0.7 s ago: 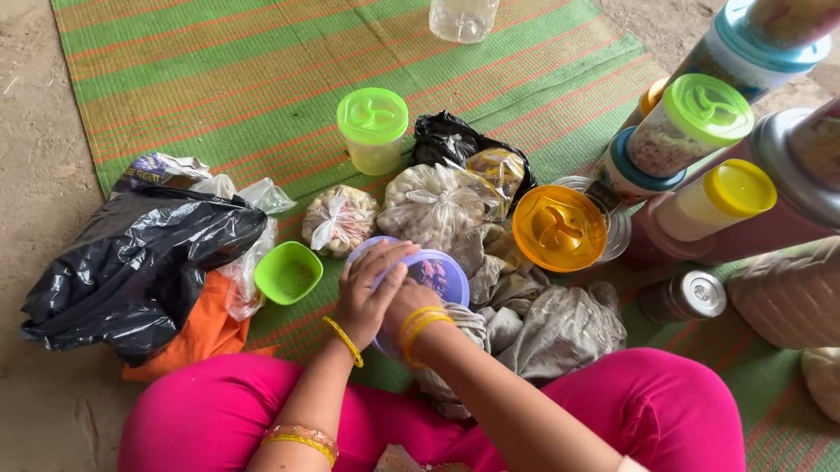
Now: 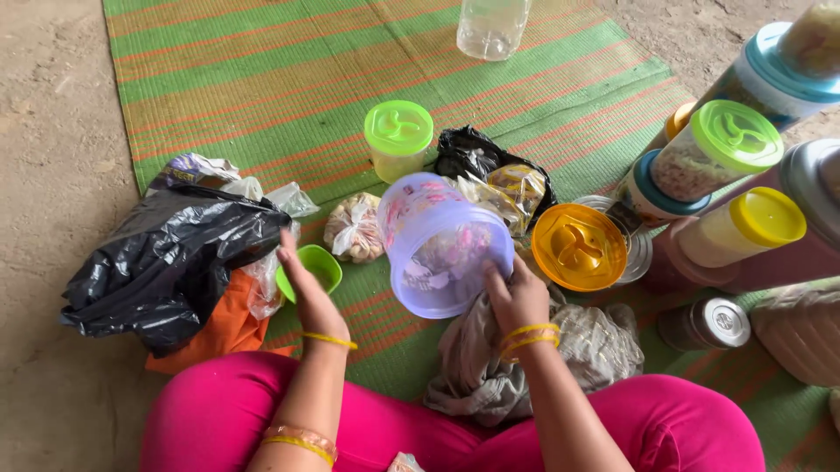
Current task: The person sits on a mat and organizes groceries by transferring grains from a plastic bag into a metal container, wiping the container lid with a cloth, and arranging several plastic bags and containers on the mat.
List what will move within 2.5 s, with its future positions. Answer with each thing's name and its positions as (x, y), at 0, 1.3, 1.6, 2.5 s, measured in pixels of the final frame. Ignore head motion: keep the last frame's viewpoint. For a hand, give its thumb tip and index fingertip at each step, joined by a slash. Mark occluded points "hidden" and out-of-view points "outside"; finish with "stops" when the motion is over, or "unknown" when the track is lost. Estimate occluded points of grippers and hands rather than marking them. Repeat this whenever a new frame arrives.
purple floral plastic container: (441, 244) (303, 239) (336, 248) (405, 273)
grey wiping cloth: (475, 364) (449, 324) (410, 344) (470, 331)
left hand: (306, 254)/(320, 226) (320, 240)/(213, 208) (365, 260)/(274, 201) (339, 255)/(398, 244)
right hand: (480, 276)/(485, 261) (440, 276)/(451, 240) (396, 310)/(392, 271) (399, 331)/(393, 305)

